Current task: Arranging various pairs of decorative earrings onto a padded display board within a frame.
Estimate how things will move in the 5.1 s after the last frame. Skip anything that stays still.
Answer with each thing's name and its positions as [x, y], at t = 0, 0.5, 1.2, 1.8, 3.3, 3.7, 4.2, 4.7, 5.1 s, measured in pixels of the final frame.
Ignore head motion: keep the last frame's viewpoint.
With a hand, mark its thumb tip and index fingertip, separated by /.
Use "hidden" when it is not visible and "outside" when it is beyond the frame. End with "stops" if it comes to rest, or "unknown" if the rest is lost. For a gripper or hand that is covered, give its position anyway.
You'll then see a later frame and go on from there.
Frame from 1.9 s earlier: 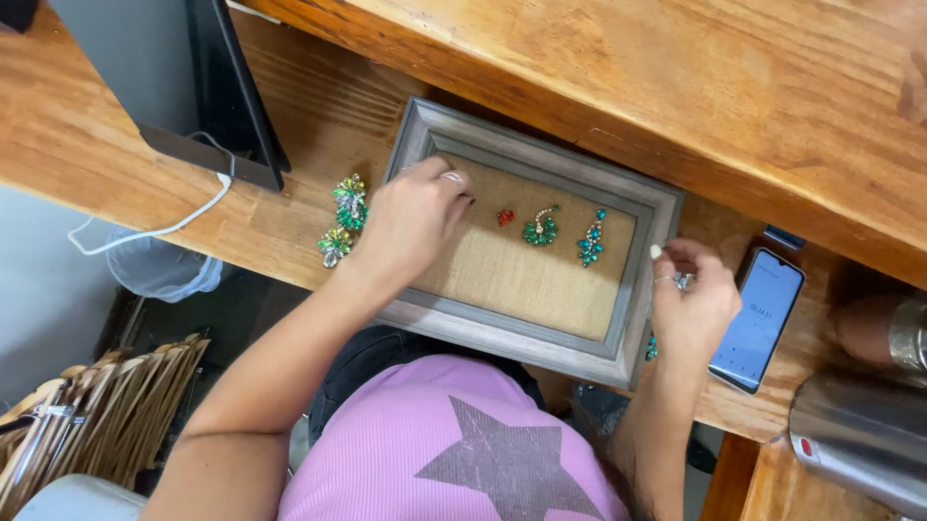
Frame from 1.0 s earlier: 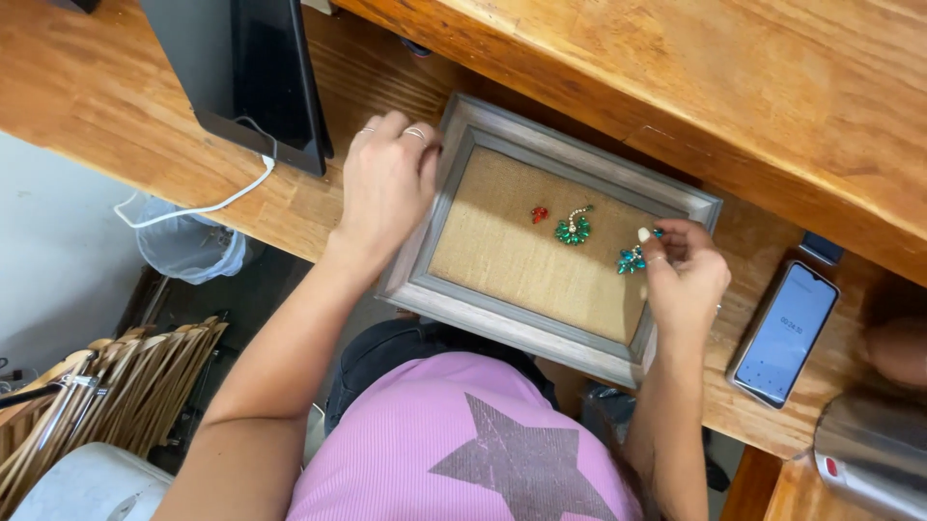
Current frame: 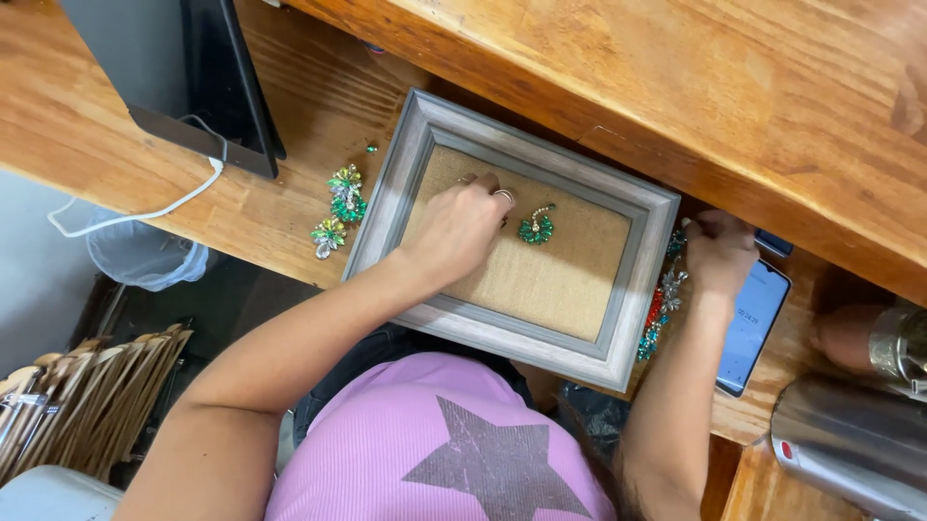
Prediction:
yellow-green crystal cluster earring: [327, 236] [327, 236] hidden hidden [338, 233] [322, 236] [462, 173] [452, 177] [459, 181]
green fan-shaped earring: [536, 227] [536, 227] [544, 234] [596, 315] hidden [652, 338] [647, 340] stops
small red crystal earring: [452, 261] [425, 286] [368, 167] hidden [368, 163] stops
left hand: [475, 215]/[490, 219] [456, 290]/[467, 283] [367, 173]/[368, 154] [361, 168]/[359, 155] [337, 246]/[318, 231] [313, 250]/[308, 235] [457, 185]/[471, 157] [450, 186]/[451, 153] [443, 193]/[445, 150]
right hand: [693, 224]/[696, 221] [572, 215]/[576, 210] [568, 226]/[577, 219] [624, 304]/[636, 297] [657, 307]/[664, 304] [635, 307]/[642, 303] [608, 314]/[608, 313] [662, 319]/[668, 317] [684, 277]/[693, 280]

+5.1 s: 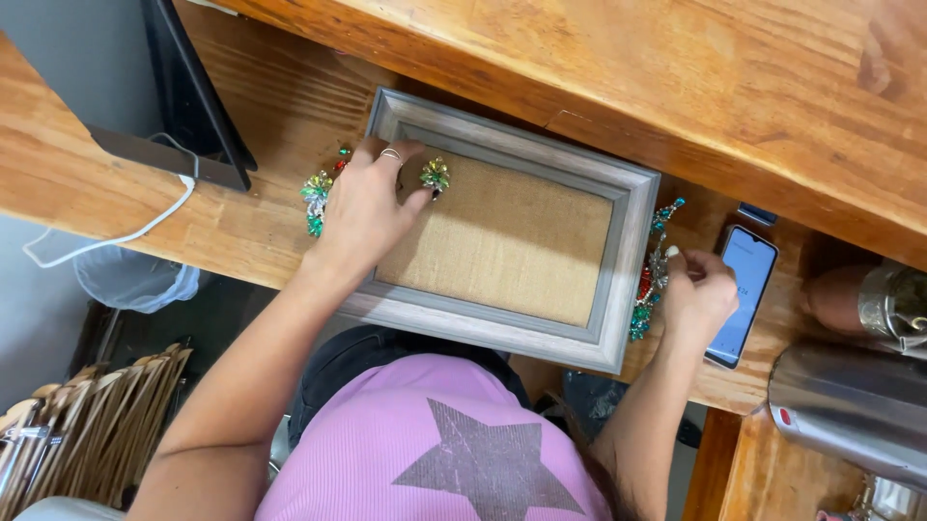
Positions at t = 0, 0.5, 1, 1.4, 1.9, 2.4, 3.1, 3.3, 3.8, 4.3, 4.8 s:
yellow-green crystal cluster earring: [316, 191] [316, 191] [323, 203] [330, 188] [411, 229] [500, 274] [518, 269] stops
green fan-shaped earring: [314, 220] [314, 220] [314, 220] [314, 220] [314, 220] [314, 220] [331, 223] [328, 222] [413, 247] stops
silver crystal flower earring: [659, 265] [658, 269] [583, 241] [577, 229] stops
red curved crystal earring: [645, 285] [645, 285] [645, 285] [645, 285] [645, 285] [645, 285] [645, 285] [645, 285] [645, 285] [645, 285] [670, 287]
left hand: [424, 193]/[422, 148] [387, 212]/[391, 211] [335, 194]/[336, 185] [341, 201]/[329, 167] [333, 181]/[331, 161] [481, 273]/[493, 252] [342, 230]/[334, 208] [343, 230]/[336, 206] [414, 258]/[418, 228] [412, 254]/[414, 225] [461, 271]/[469, 258]
right hand: [674, 256]/[683, 258] [675, 236]/[687, 236] [590, 215]/[605, 211] [585, 212]/[614, 193] [529, 290]/[534, 281] [507, 275]/[519, 252] [531, 275]/[547, 263] [534, 280]/[543, 266] [588, 281]/[603, 270] [649, 286]/[663, 275] [671, 283]/[688, 286]

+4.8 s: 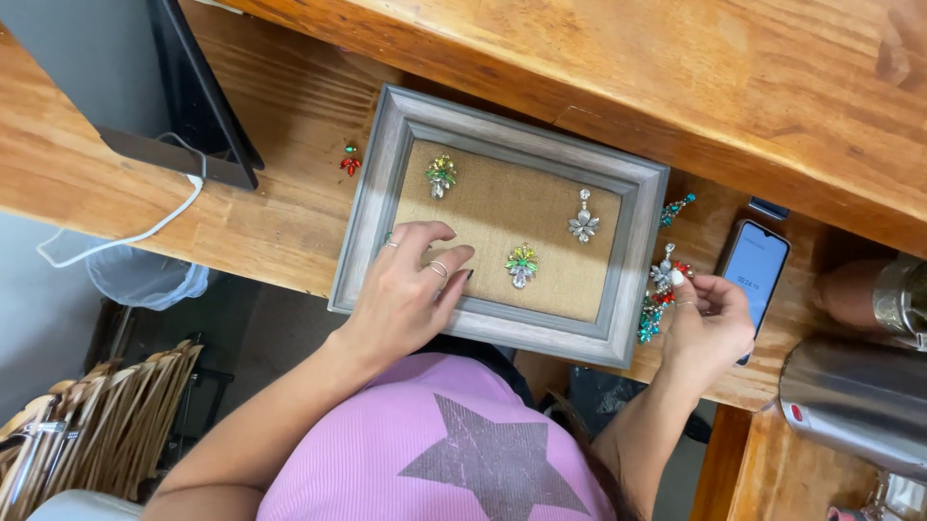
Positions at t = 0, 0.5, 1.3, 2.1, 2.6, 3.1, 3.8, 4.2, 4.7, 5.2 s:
green fan-shaped earring: hidden hidden [650, 308] [463, 258] stops
teal crystal drop earring: [649, 321] [649, 321] [649, 321] [649, 321] [649, 321] [658, 316] [507, 197] [499, 200] stops
red curved crystal earring: [674, 284] [565, 277] stops
left hand: [461, 268]/[469, 255] [465, 272]/[474, 263] [460, 281]/[456, 274] [443, 277]/[447, 270] [427, 262]/[444, 260] [396, 239]/[402, 225] [360, 172]/[364, 154] [365, 150]/[362, 131] [349, 150]/[356, 148] [548, 210]/[550, 212]
right hand: [676, 279]/[693, 282] [573, 272]/[581, 262] [654, 291]/[669, 287] [460, 244]/[456, 241] [675, 286]/[682, 277] [676, 298]/[687, 295] [513, 183]/[521, 172] [539, 228]/[556, 204] [586, 261]/[596, 251] [639, 272]/[651, 266]

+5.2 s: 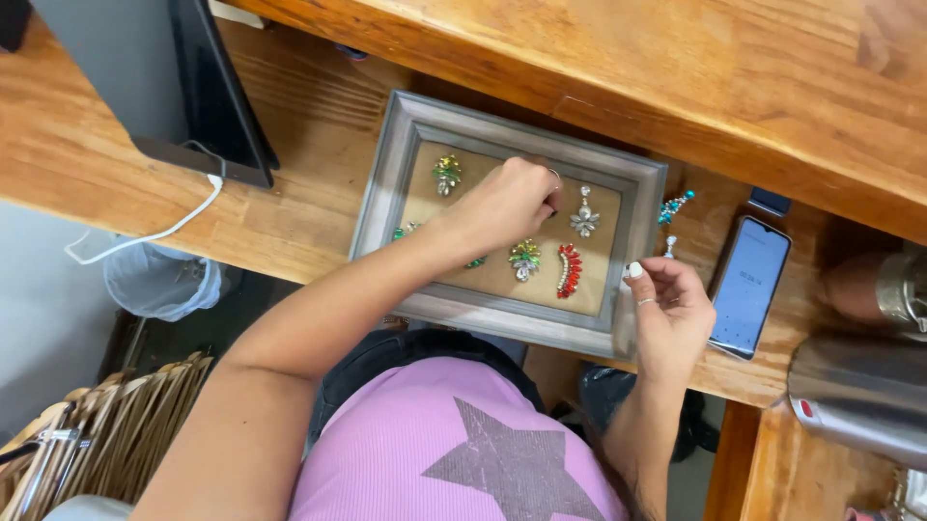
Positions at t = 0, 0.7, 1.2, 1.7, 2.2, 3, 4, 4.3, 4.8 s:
small red crystal earring: hidden [502, 215] [452, 218] [453, 210] [447, 214] stops
teal crystal drop earring: [674, 205] [674, 205] [674, 205] [674, 205] [674, 205] [674, 205] [690, 240] [632, 240] [555, 214]
silver crystal flower earring: [669, 249] [669, 249] [669, 249] [666, 261] [674, 271] [581, 273] stops
left hand: [545, 209]/[548, 211] [492, 209]/[506, 191] [444, 210]/[452, 192] [444, 214]/[438, 198] [529, 347]/[481, 328] [497, 321]/[469, 314] [502, 281]/[492, 278] [494, 362]/[492, 331] [494, 332]/[492, 331]
right hand: [636, 267]/[647, 261] [636, 263]/[647, 257] [682, 269]/[693, 264] [673, 250]/[687, 247] [691, 251]/[704, 254] [660, 235]/[664, 231] [705, 231]/[724, 225] [652, 227]/[675, 214] [568, 197]/[570, 178]

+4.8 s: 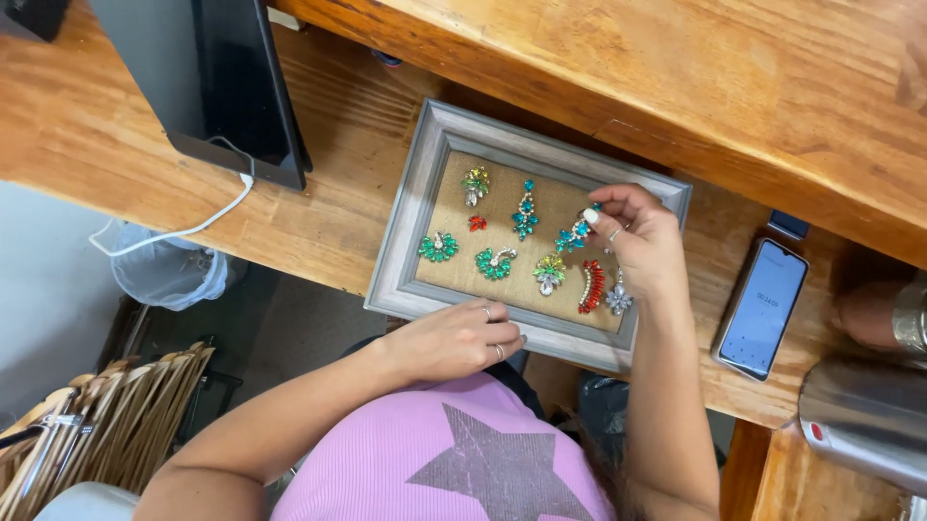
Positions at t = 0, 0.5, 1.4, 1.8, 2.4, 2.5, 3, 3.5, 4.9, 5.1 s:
yellow-green crystal cluster earring: [475, 184] [475, 184] [470, 188] [428, 163] [374, 187] stops
teal crystal drop earring: [577, 232] [555, 233] [548, 237] stops
silver crystal flower earring: [618, 295] [618, 295] [618, 295] [618, 295] [618, 295] [618, 295] [618, 295] [618, 295] [608, 306] [655, 329]
red curved crystal earring: [591, 287] [591, 287] [591, 287] [591, 287] [580, 295] [579, 297] [721, 294] hidden [698, 298] [698, 298]
left hand: [512, 347]/[510, 345] [507, 351]/[506, 350] [472, 203]/[470, 177] [419, 171]/[422, 149] [364, 186]/[364, 173] [368, 185]/[364, 167] [453, 233]/[454, 218] [475, 237]/[473, 224] [391, 238]/[395, 222] [422, 258]/[425, 239]
right hand: [590, 216]/[594, 197] [564, 217]/[561, 198] [583, 303]/[585, 300] [600, 303]/[599, 301] [585, 297]/[601, 294] [580, 294]/[595, 296] [737, 290]/[739, 294] [695, 287]/[697, 292] [616, 291]/[622, 289] [665, 309]/[677, 310]

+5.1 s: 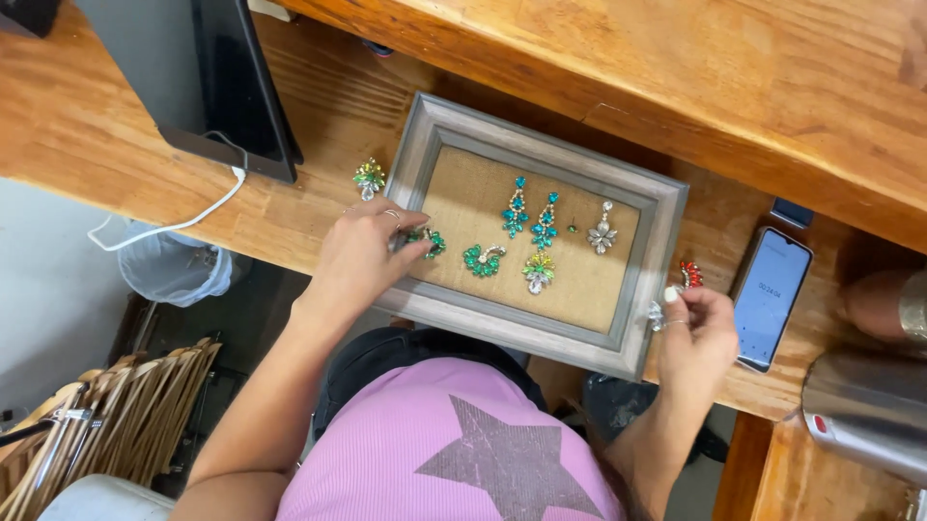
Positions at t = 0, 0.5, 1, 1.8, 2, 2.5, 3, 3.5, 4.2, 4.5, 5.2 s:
yellow-green crystal cluster earring: [537, 272] [537, 272] [537, 272] [537, 272] [537, 272] [537, 272] [537, 272] [537, 272] [547, 269] [552, 271] [692, 294]
green fan-shaped earring: [430, 243] [435, 252] [341, 188] [358, 206] [358, 206] [358, 206] [358, 206] [358, 206] [358, 206] hidden hidden
teal crystal drop earring: [516, 208] [516, 208] [516, 208] [516, 208] [516, 208] [531, 217] [526, 223] [499, 265] [441, 288] [379, 190] [365, 185]
silver crystal flower earring: [603, 232] [603, 232] [603, 232] [603, 232] [605, 228] [617, 259] [694, 241] stops
left hand: [422, 244]/[425, 225] [435, 266]/[436, 245] [341, 196]/[347, 172] [407, 233]/[396, 191] [536, 275]/[536, 239] [520, 207]/[525, 194] [523, 199]/[527, 193] [498, 246]/[528, 215] [444, 270]/[458, 249] [372, 185]/[382, 161] [363, 184]/[368, 162]
right hand: [670, 296]/[682, 296] [667, 312]/[668, 310] [679, 300]/[688, 289] [623, 245]/[637, 230] [605, 220]/[620, 204] [627, 240]/[632, 226] [705, 223]/[714, 218] [685, 245]/[702, 233] [554, 269]/[567, 249] [559, 269]/[566, 258] [713, 303]/[716, 291]

